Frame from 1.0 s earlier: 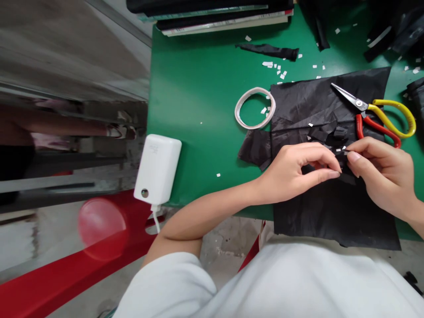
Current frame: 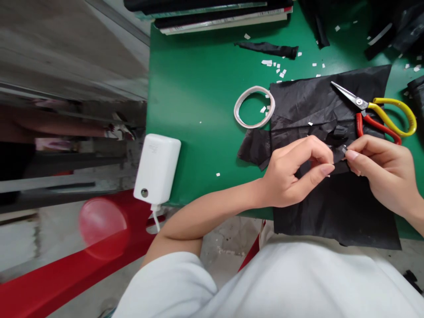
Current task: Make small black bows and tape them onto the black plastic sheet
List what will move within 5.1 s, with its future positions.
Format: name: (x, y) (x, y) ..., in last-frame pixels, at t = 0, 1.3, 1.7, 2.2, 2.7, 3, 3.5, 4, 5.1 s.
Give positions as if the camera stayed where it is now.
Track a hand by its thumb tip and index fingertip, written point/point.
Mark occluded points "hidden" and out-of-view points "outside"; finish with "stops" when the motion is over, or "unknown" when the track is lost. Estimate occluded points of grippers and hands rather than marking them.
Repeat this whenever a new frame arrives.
small black bow: (339, 156) (335, 157) (336, 158) (337, 159) (337, 161) (336, 161) (334, 161) (335, 162) (325, 161)
left hand: (334, 171)/(329, 175) (341, 165)/(326, 157) (339, 166)/(327, 159) (329, 163)/(329, 166) (329, 164)/(331, 165) (329, 163)/(329, 164) (329, 162)/(329, 162) (330, 164)/(330, 164) (311, 150)/(314, 139)
right hand: (344, 153)/(348, 166) (340, 163)/(340, 169) (343, 159)/(341, 173) (341, 158)/(338, 171) (339, 159)/(339, 172) (339, 159)/(339, 173) (341, 158)/(341, 174) (337, 161)/(340, 170) (336, 166)/(339, 175)

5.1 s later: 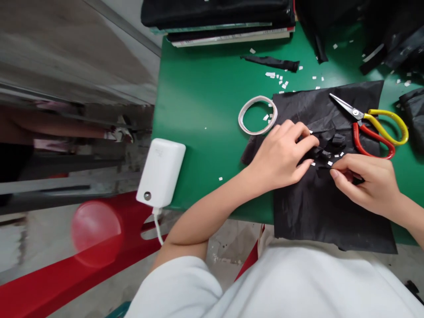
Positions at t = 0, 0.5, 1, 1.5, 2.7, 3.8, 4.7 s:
white tape roll: (258, 115) (258, 115) (258, 115) (248, 102) (313, 118) (303, 113) (282, 112)
red and yellow scissors: (364, 118) (364, 118) (364, 118) (366, 121) (366, 139) (367, 137) (366, 116)
left hand: (311, 156)/(314, 146) (317, 149)/(319, 148) (303, 133)/(300, 129) (264, 104)/(266, 114) (316, 138)/(320, 119) (307, 140)/(321, 136) (303, 151)/(312, 130)
right hand: (334, 171)/(337, 180) (331, 171)/(330, 177) (340, 158)/(343, 161) (368, 135)/(371, 119) (354, 148)/(370, 134) (363, 141)/(374, 142) (359, 137)/(373, 113)

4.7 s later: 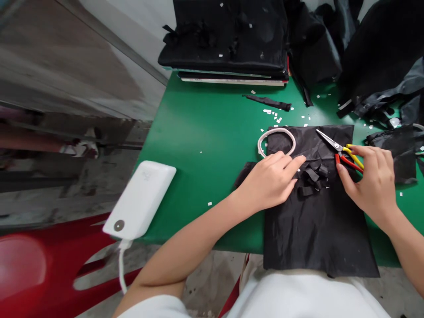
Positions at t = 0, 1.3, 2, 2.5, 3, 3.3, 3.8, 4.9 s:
small black bow: (307, 189) (321, 190) (315, 188) (314, 189) (314, 190) (314, 190) (319, 192) (320, 192)
left hand: (294, 177)/(302, 160) (316, 196)/(322, 197) (312, 191)/(312, 184) (310, 189)/(310, 193) (308, 190)/(309, 195) (307, 191)/(309, 197) (316, 203)/(312, 197) (318, 196)/(316, 201)
right hand: (340, 167)/(348, 149) (324, 188)/(327, 192) (321, 192)/(315, 195) (318, 193)/(320, 206) (318, 197)/(318, 206) (319, 197)/(319, 208) (320, 200)/(322, 212) (321, 197)/(320, 205)

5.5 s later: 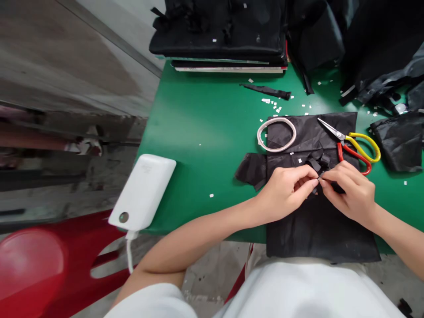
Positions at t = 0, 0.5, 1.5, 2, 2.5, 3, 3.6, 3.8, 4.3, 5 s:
left hand: (317, 183)/(317, 189) (316, 184)/(317, 190) (325, 189)/(318, 196) (321, 184)/(315, 195) (321, 187)/(320, 191) (319, 186)/(318, 194) (318, 185)/(317, 194) (318, 186)/(317, 194) (302, 174)/(301, 182) (313, 182)/(312, 182)
right hand: (322, 182)/(322, 186) (322, 185)/(318, 188) (323, 188)/(324, 195) (323, 189)/(325, 197) (324, 184)/(329, 194) (321, 187)/(323, 196) (321, 187)/(322, 194) (322, 187)/(323, 195) (325, 184)/(329, 195) (324, 187)/(328, 197)

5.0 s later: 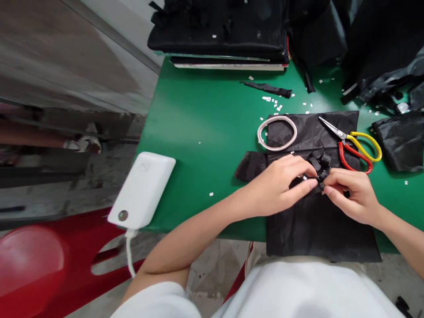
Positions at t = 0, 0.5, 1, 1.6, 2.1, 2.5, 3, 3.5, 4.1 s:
small black bow: (321, 181) (313, 172) (314, 167) (314, 169) (317, 172) (320, 174) (318, 173) (321, 177) (321, 178)
left hand: (314, 181)/(313, 181) (308, 173)/(305, 179) (310, 164)/(308, 168) (316, 168)/(313, 170) (325, 176)/(315, 178) (319, 181)/(317, 180) (314, 170)/(312, 173) (316, 178)/(319, 181) (315, 180)/(320, 182)
right hand: (324, 186)/(328, 196) (324, 172)/(317, 165) (329, 167)/(318, 164) (328, 174)/(316, 171) (329, 175)/(320, 174) (335, 173)/(328, 164) (327, 181)/(328, 186) (326, 179)/(328, 184) (325, 177)/(330, 183)

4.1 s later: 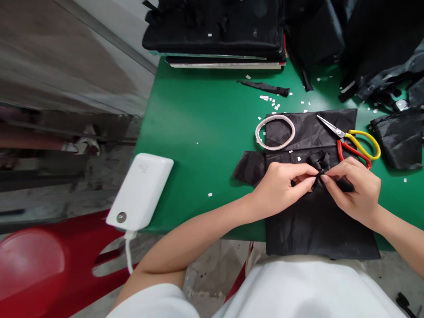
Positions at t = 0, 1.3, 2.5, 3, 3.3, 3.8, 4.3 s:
white tape roll: (275, 133) (275, 133) (275, 133) (275, 133) (284, 129) (278, 126) (293, 105)
small black bow: (319, 177) (323, 179) (331, 173) (345, 168) (332, 170) (323, 165) (325, 166)
left hand: (313, 179)/(319, 181) (322, 193)/(326, 180) (322, 176)/(318, 176) (337, 173)/(334, 165) (307, 130)/(302, 127) (293, 129)/(292, 131) (311, 113)/(301, 100)
right hand: (323, 176)/(329, 182) (331, 174)/(336, 184) (326, 177)/(330, 180) (338, 164)/(338, 171) (335, 170)/(338, 175) (328, 182)/(327, 183) (356, 151)/(356, 133)

